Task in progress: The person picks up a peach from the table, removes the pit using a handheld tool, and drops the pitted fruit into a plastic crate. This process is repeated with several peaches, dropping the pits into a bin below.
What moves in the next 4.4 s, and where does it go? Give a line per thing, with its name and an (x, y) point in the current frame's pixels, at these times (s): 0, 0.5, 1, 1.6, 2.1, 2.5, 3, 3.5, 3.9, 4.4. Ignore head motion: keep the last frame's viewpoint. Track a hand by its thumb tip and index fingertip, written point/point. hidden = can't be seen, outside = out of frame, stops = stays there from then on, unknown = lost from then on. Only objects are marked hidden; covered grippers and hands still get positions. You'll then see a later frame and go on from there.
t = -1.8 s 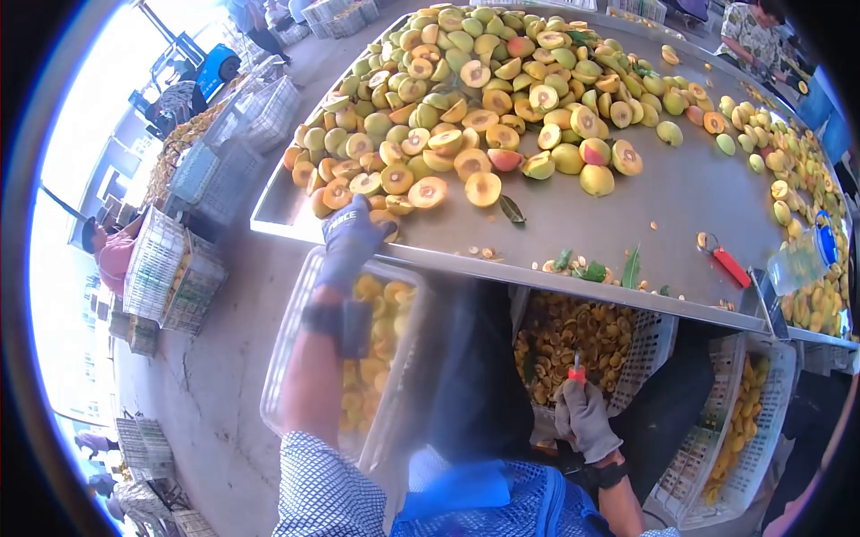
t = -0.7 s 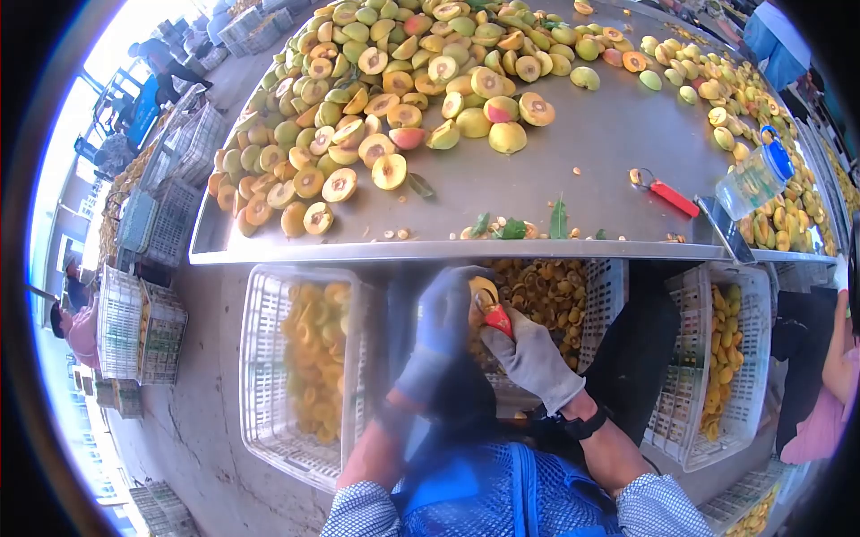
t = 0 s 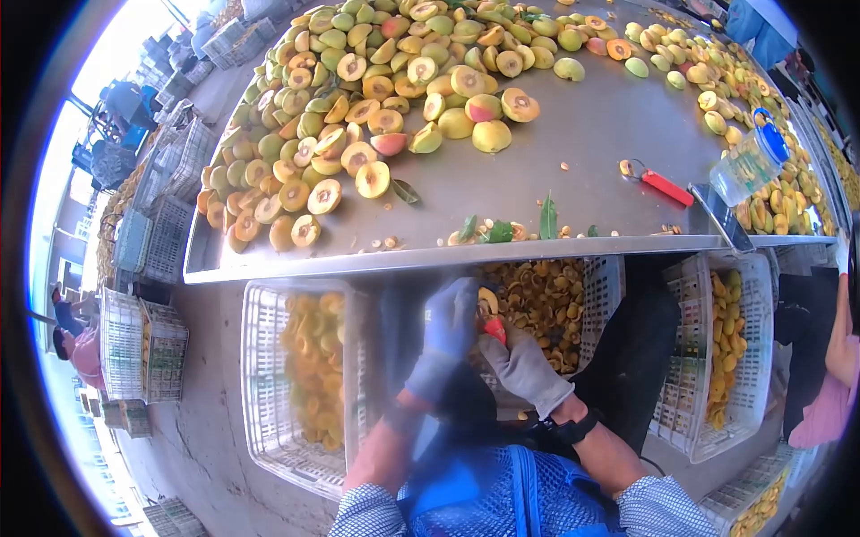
red-handled pitting tool: (493, 326) (491, 339) (494, 342) (491, 347) (489, 349) (495, 353) (503, 355) (545, 326) (516, 338) (468, 311)
orange-yellow peach half: (485, 303) (488, 315) (493, 319) (486, 320) (495, 327) (499, 324) (510, 327) (354, 316) hidden hidden
pale yellow peach half: (306, 231) (306, 231) (306, 231) (306, 231) (306, 231) (306, 231) (306, 231) (306, 231) (308, 223) (423, 298)
left hand: (471, 288)/(480, 289) (489, 290)/(488, 301) (495, 295)/(502, 309) (502, 312)/(502, 318) (507, 317)/(511, 332) (510, 309)/(515, 317) (507, 304)/(532, 320) (347, 299)/(362, 296) (317, 230)/(294, 214) (408, 282)/(419, 277)
right hand: (484, 337)/(478, 335) (477, 349)/(477, 352) (483, 352)/(482, 363) (487, 350)/(485, 379) (493, 355)/(495, 393) (503, 351)/(498, 387) (509, 359)/(501, 392) (545, 333)/(536, 358) (513, 343)/(510, 364) (447, 332)/(453, 324)

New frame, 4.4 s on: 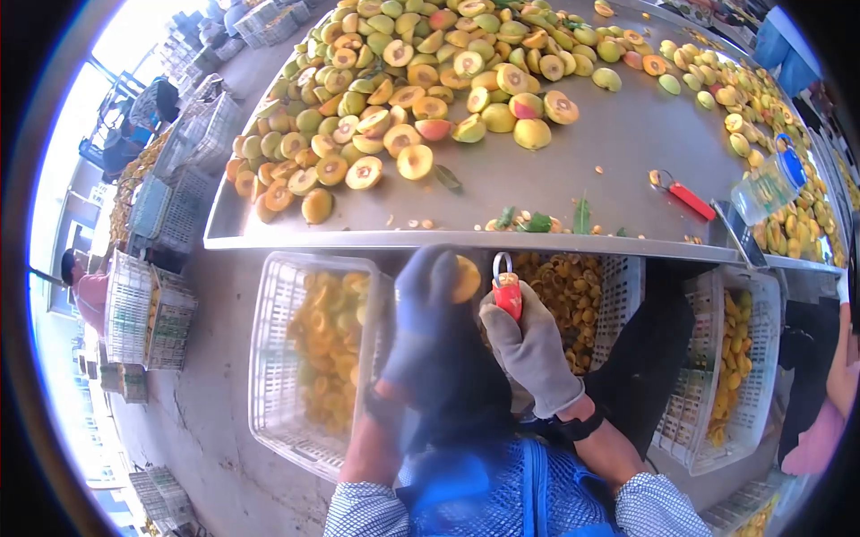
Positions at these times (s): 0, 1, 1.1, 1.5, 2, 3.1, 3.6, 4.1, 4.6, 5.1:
red-handled pitting tool: (507, 293) (524, 313) (523, 315) (521, 326) (519, 329) (561, 323) (546, 325) (543, 309) (529, 308) (534, 326)
pale yellow peach half: (462, 278) (513, 293) (512, 293) (516, 302) (516, 308) hidden hidden hidden hidden hidden
bright yellow peach half: (415, 161) (415, 161) (415, 161) (415, 161) (415, 161) (415, 161) (424, 160) (497, 262) (523, 278) (533, 294)
left hand: (451, 259)/(459, 256) (489, 270)/(517, 274) (487, 272)/(513, 274) (500, 268)/(521, 285) (505, 270)/(526, 296) (425, 279)/(423, 283) (430, 166)/(410, 146) (490, 265)/(492, 249) (501, 262)/(520, 254) (536, 280)/(535, 285)
right hand: (485, 311)/(489, 305) (514, 324)/(518, 321) (514, 323)/(520, 319) (514, 331)/(511, 330) (514, 333)/(506, 351) (574, 318)/(555, 338) (531, 346)/(531, 355) (531, 321)/(528, 314) (518, 322)/(529, 312) (511, 333)/(503, 326)

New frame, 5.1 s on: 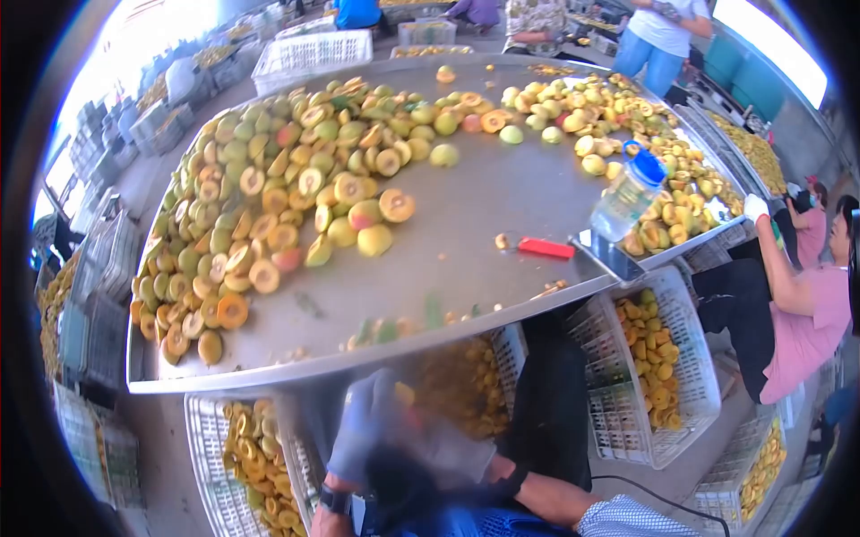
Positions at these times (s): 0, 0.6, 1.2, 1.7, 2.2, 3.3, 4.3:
red-handled pitting tool: (415, 419) (412, 419) (436, 412) (429, 408) (384, 419) (398, 415) (400, 426)
bright yellow peach half: (402, 395) (407, 398) (377, 407) hidden hidden hidden hidden
orange peach half: (210, 348) (210, 348) (210, 348) (208, 342) (284, 386) (392, 392) (401, 403)
left hand: (397, 384)/(403, 384) (391, 376)/(409, 390) (366, 394)/(374, 379) (214, 344)/(190, 333) (250, 380)/(278, 355) (376, 370)/(392, 380) (394, 387)/(404, 390)
right hand: (395, 432)/(390, 426) (403, 434)/(400, 447) (444, 407)/(437, 438) (428, 412)/(433, 434) (379, 436)/(379, 422) (388, 429)/(388, 425) (398, 430)/(402, 456)

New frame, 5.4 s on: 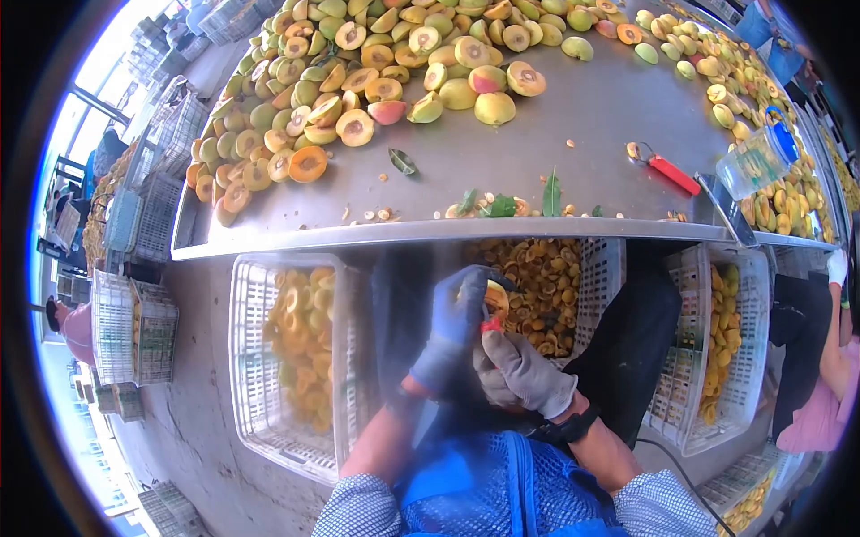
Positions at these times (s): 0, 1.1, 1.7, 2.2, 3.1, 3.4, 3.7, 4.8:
red-handled pitting tool: (490, 325) (493, 345) (525, 303) (555, 288) (514, 310) (508, 320) stops
green-yellow peach half: (425, 109) (425, 109) (425, 109) (468, 156) (491, 286) (499, 294) (497, 292) (507, 290)
left hand: (480, 272)/(497, 282) (475, 278)/(516, 299) (368, 183)/(350, 159) (458, 182)/(462, 141) (471, 266)/(491, 263) (483, 264)/(499, 272) (486, 257)/(503, 269) (509, 267)/(508, 273)
right hand: (491, 331)/(484, 366) (503, 344)/(494, 382) (522, 319)/(512, 340) (547, 301)/(530, 311) (507, 328)/(508, 313) (498, 331)/(504, 327) (497, 330)/(497, 325) (487, 328)/(479, 336)

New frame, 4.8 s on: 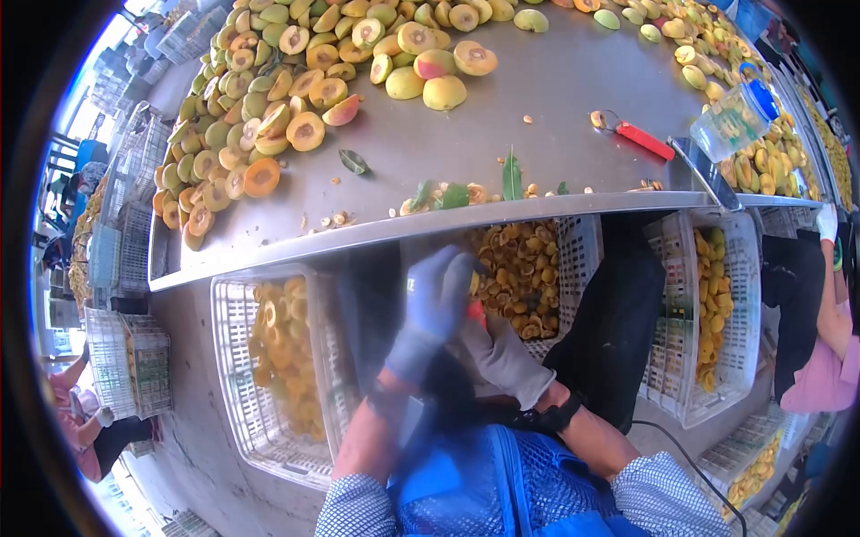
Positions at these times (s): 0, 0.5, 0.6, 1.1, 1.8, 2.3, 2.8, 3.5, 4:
red-handled pitting tool: (476, 313) (484, 312) (493, 304) (487, 312) (490, 315) (484, 310) (476, 322) stops
left hand: (469, 259)/(472, 265) (448, 250)/(466, 262) (440, 252)/(459, 259) (448, 270)/(455, 262) (461, 274)/(464, 262) (465, 273)/(470, 272) (462, 266)/(477, 275) (470, 272)/(480, 274) (473, 266)/(482, 275)
right hand: (457, 324)/(451, 332) (469, 319)/(470, 311) (474, 322)/(477, 309) (477, 328)/(478, 335) (499, 312)/(479, 343) (478, 318)/(470, 340) (468, 329)/(467, 330) (463, 335)/(464, 347) (461, 333)/(461, 351)

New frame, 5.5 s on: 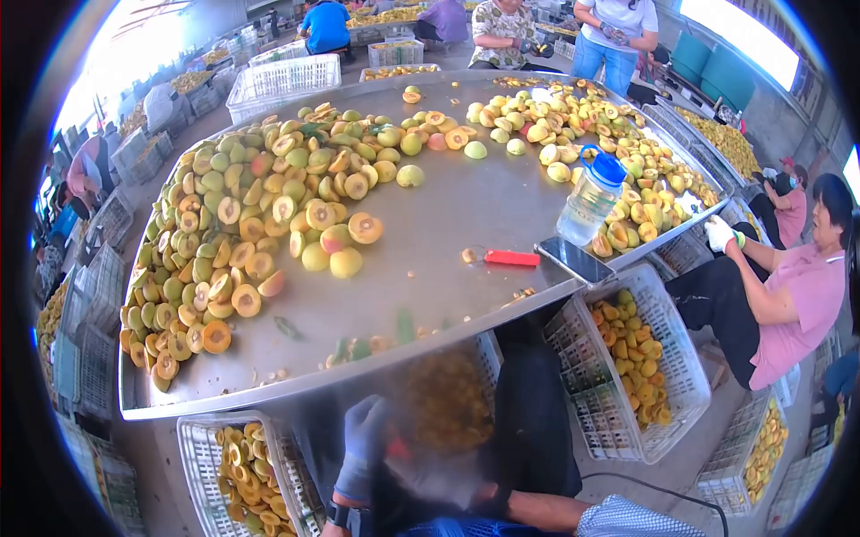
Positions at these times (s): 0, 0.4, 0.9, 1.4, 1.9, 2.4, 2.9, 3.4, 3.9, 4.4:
red-handled pitting tool: (396, 447) (394, 447) (395, 446) (397, 439) (393, 438) (398, 435) stops
left hand: (384, 405)/(395, 418) (382, 406)/(391, 417) (380, 403)/(390, 414) (356, 396)/(392, 407) (384, 402)/(396, 410) (381, 389)/(399, 400) (384, 396)/(393, 399) (393, 395)/(400, 401) (376, 391)/(390, 390) (387, 406)/(380, 395)

